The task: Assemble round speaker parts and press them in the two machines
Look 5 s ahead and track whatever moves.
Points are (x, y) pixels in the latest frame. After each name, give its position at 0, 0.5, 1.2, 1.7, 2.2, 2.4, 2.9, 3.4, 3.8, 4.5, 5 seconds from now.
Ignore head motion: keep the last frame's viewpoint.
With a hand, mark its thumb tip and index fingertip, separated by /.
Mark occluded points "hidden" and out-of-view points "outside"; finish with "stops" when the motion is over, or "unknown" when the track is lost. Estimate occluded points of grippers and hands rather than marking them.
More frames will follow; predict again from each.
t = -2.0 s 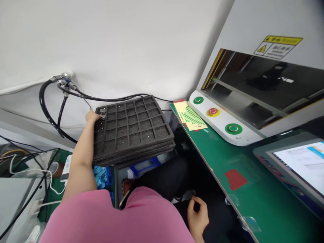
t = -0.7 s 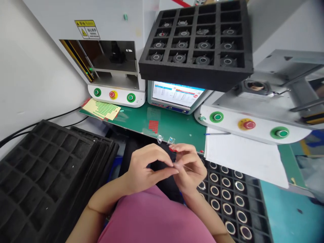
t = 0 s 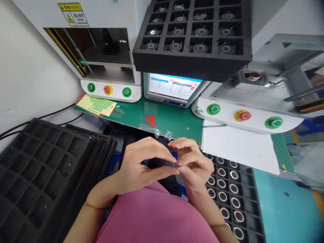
clear plastic film: (175, 165) (180, 168) (180, 172) (178, 171) (177, 168) (178, 168) (178, 170) (177, 170) (177, 170) (174, 167) (169, 159)
left hand: (181, 172)/(179, 168) (183, 176)/(184, 175) (180, 176)/(179, 176) (181, 174)/(179, 177) (181, 173)/(179, 175) (183, 173)/(178, 174) (184, 174)/(177, 175) (183, 176)/(174, 175) (185, 176)/(175, 175) (175, 165)/(167, 169) (166, 153)/(164, 157)
right hand: (177, 165)/(173, 166) (177, 169)/(174, 170) (178, 170)/(176, 171) (180, 170)/(175, 170) (178, 166)/(176, 168) (178, 167)/(176, 167) (177, 169)/(174, 169) (177, 168)/(173, 170) (178, 168)/(173, 170) (175, 162)/(176, 165) (169, 159)/(169, 152)

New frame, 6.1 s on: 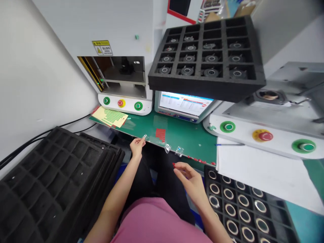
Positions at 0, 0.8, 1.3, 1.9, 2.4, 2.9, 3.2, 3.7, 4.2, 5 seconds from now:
round black and gold part: hidden outside outside (102, 176) (173, 177) (182, 188) (183, 190) (183, 192) (180, 178) (180, 180)
left hand: (143, 135)/(144, 137) (114, 203)/(108, 202) unknown

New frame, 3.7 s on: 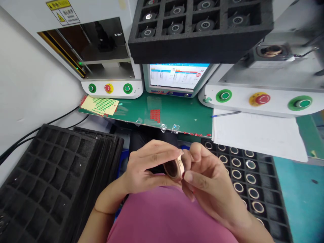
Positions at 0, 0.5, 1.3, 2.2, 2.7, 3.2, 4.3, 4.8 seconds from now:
round black and gold part: (175, 167) (171, 155) (172, 156) (180, 158) (176, 167) (146, 113) (140, 114) (140, 114)
round black and gold part: outside outside outside outside outside outside outside (1, 223)
left hand: (187, 191)/(190, 152) (172, 169)/(174, 129) (181, 153)/(183, 160) (188, 158)/(189, 161) (173, 145)/(182, 169) (149, 104)/(150, 115) (118, 153)/(121, 151) unknown
right hand: (184, 172)/(198, 165) (188, 148)/(180, 148) (179, 149)/(175, 144) (196, 145)/(181, 143) (181, 177)/(176, 148) (205, 129)/(216, 121) (177, 139)/(183, 134) (160, 149)/(164, 149)

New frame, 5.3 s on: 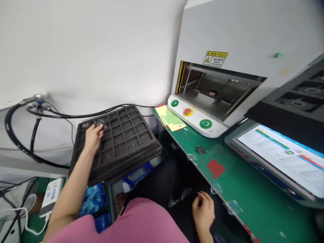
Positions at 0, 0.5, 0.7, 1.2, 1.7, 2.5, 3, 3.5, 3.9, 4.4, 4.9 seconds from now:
round black and gold part: (99, 125) (219, 185) (245, 215) (239, 219) (245, 234) (252, 240) (254, 242) (242, 238) (256, 231) (239, 218) (243, 230)
left hand: (108, 119)/(112, 120) (233, 190)/(231, 187) (255, 216)/(282, 223) outside/(282, 219) outside outside outside outside (269, 239)/outside (271, 228)/(249, 230) (266, 239)/outside
right hand: (195, 192)/(198, 195) (237, 206)/(263, 203) (259, 226)/(309, 235) outside outside outside outside outside/(274, 222) outside (290, 242)/(271, 210) (272, 230)/(264, 218)

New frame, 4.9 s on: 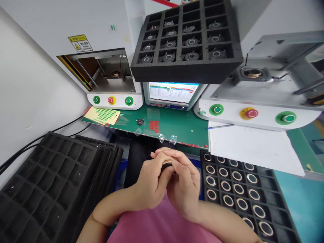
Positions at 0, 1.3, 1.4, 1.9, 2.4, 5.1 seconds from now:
round black and gold part: (140, 122) (140, 122) (140, 122) (140, 122) (138, 121) (158, 116)
round black and gold part: (168, 168) (175, 173) (173, 170) (170, 161) (199, 146) (175, 120)
round black and gold part: (252, 73) (252, 73) (252, 73) (252, 73) (252, 73) (273, 61)
left hand: (172, 165)/(178, 169) (171, 152)/(178, 180) (171, 150)/(176, 177) (169, 145)/(173, 163) (143, 120)/(141, 116) unknown
right hand: (171, 157)/(164, 155) (168, 183)/(210, 154) (165, 180)/(206, 151) (166, 170)/(189, 151) (196, 151)/(215, 144) (263, 59)/(269, 55)

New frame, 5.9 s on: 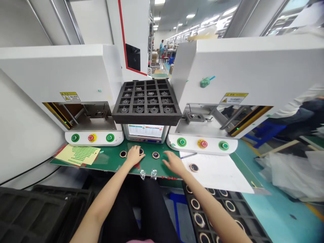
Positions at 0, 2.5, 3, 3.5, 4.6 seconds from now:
round black and gold part: (140, 152) hidden hidden hidden (98, 116)
left hand: (142, 153)/(140, 149) (106, 105)/(102, 111) unknown

